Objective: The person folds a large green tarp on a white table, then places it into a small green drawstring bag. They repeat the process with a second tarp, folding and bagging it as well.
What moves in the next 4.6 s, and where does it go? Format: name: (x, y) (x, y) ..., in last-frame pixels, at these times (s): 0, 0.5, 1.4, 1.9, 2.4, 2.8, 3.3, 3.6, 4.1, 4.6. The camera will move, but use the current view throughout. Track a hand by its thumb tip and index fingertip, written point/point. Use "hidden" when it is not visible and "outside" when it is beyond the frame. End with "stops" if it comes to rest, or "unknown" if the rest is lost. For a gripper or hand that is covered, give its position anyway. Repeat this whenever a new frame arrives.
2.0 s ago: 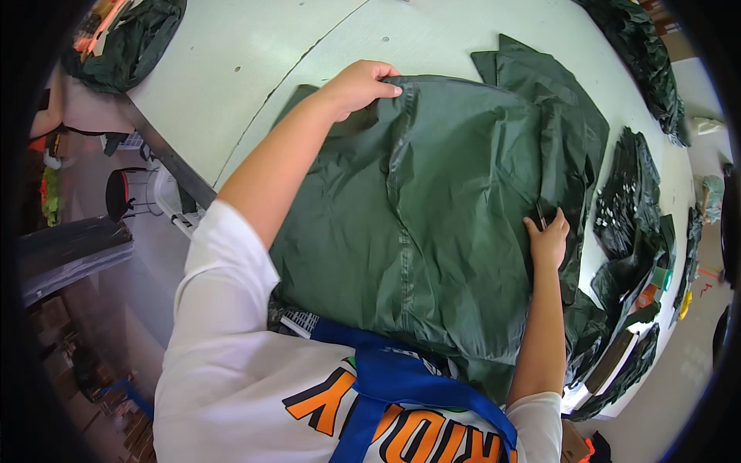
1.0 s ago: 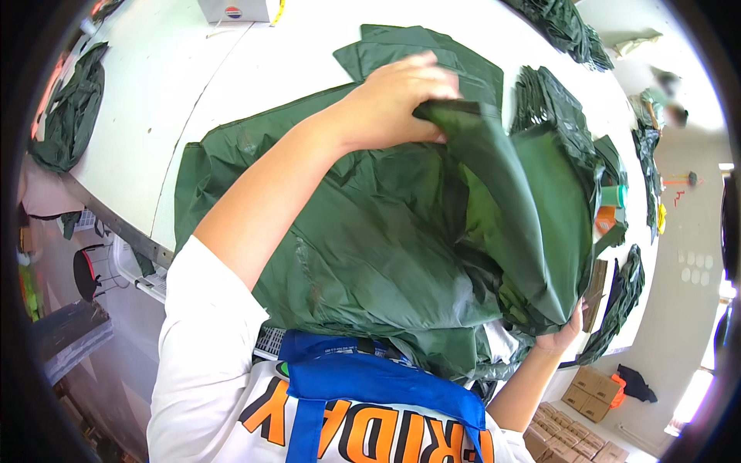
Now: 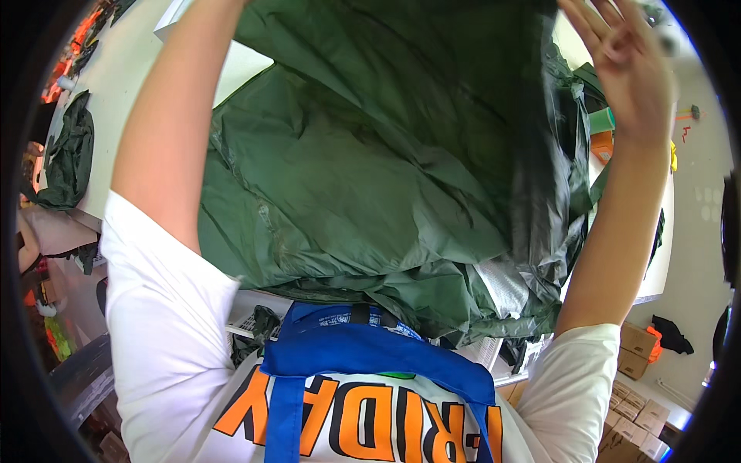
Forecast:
large dark green tarp-like raincoat: (394, 174) (374, 178) (325, 186) (336, 197) (333, 192) (260, 211) (270, 193) (270, 189) (267, 195) (274, 190)
small metal thread snips: hidden hidden (498, 229) (454, 242) (398, 258) (346, 271) (310, 275) (295, 282) (326, 274) (365, 229)
left hand: outside (350, 200)/(355, 179) (434, 209)/(437, 192) (226, 265)/(191, 269) (197, 268)/(188, 269) (195, 242)/(210, 216) (274, 263)/(239, 252) (258, 249)/(241, 237) (239, 238)/(233, 240) (298, 247)/(291, 246)
right hand: (639, 26)/(612, 12) (489, 171)/(495, 173) (477, 234)/(468, 214) (532, 109)/(522, 106) (607, 104)/(604, 97) (327, 284)/(306, 288) (304, 276)/(287, 267) (301, 281)/(283, 274) (313, 275)/(296, 271) (331, 249)/(331, 222)

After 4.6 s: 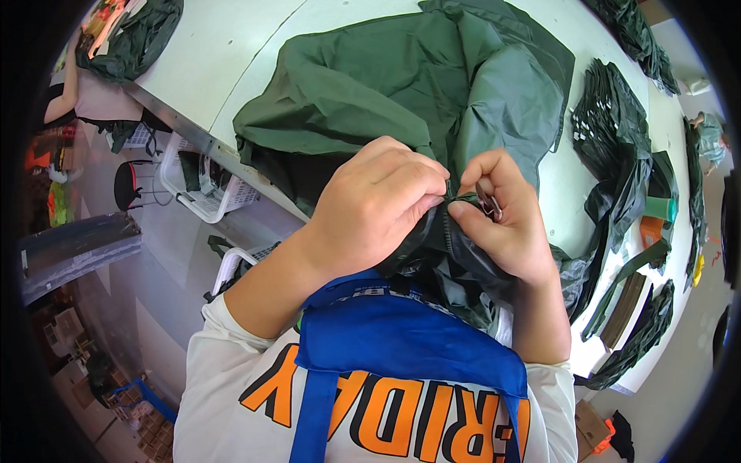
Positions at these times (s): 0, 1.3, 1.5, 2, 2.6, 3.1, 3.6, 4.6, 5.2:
large dark green tarp-like raincoat: (428, 127) (471, 176) (516, 169) (477, 153) (467, 161) (484, 131) (450, 174) (440, 166) (453, 190)
small metal thread snips: (490, 205) (578, 200) hidden hidden hidden hidden hidden hidden hidden
left hand: (431, 194)/(435, 190) outside outside (323, 52)/(353, 13) (344, 77)/(383, 24) outside (295, 41)/(283, 14) (454, 217)/(455, 208) (392, 191)/(389, 186)
right hand: (455, 209)/(469, 184) (614, 298)/(611, 296) (682, 245)/(681, 243) (543, 310)/(548, 291) (413, 116)/(414, 133) (570, 270)/(569, 282) (534, 275)/(540, 270) (523, 264)/(528, 267) (487, 235)/(488, 226)

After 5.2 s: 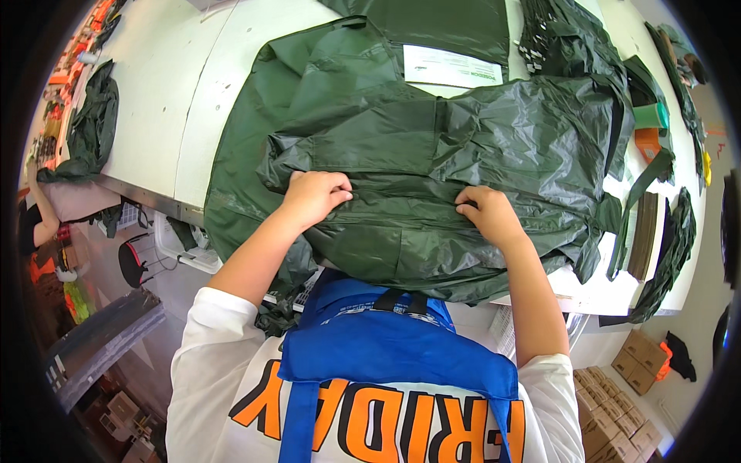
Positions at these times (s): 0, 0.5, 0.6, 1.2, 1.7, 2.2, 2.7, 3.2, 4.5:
large dark green tarp-like raincoat: (411, 174) (410, 175) (408, 174) (362, 188) (332, 193) (322, 189) (320, 191) (300, 197) (387, 183)
left hand: (349, 196)/(345, 192) (357, 200)/(350, 198) (356, 201)/(348, 199) (282, 274)/(284, 256) (278, 273)/(255, 244) (266, 250)/(267, 241) (245, 186)/(248, 182) (284, 228)/(267, 208) (201, 250)/(187, 218)
right hand: (464, 208)/(462, 198) (461, 213)/(466, 207) (460, 213)/(465, 207) (402, 232)/(398, 220) (279, 245)/(270, 243) (289, 263)/(270, 258) (304, 277)/(288, 273) (309, 243)/(284, 237) (570, 259)/(559, 261)

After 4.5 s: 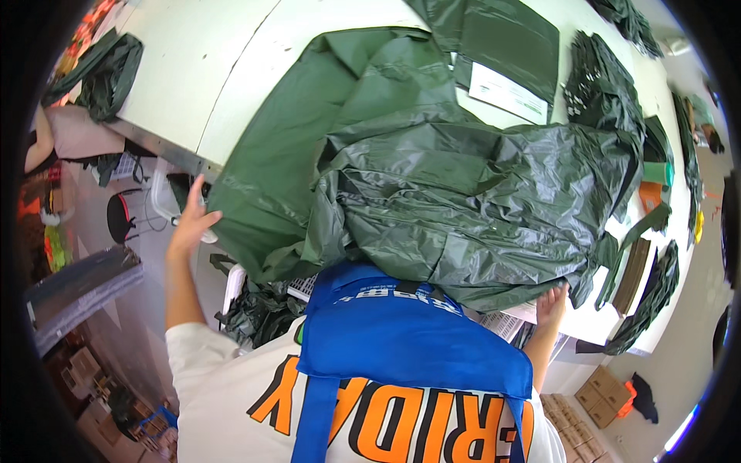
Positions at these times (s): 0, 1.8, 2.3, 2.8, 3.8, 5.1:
large dark green tarp-like raincoat: (428, 185) (546, 182) outside (515, 93) (464, 99) (465, 141)
left hand: (219, 215)/(208, 177) outside unknown
right hand: (566, 285)/(555, 285) (697, 295)/(697, 288) unknown

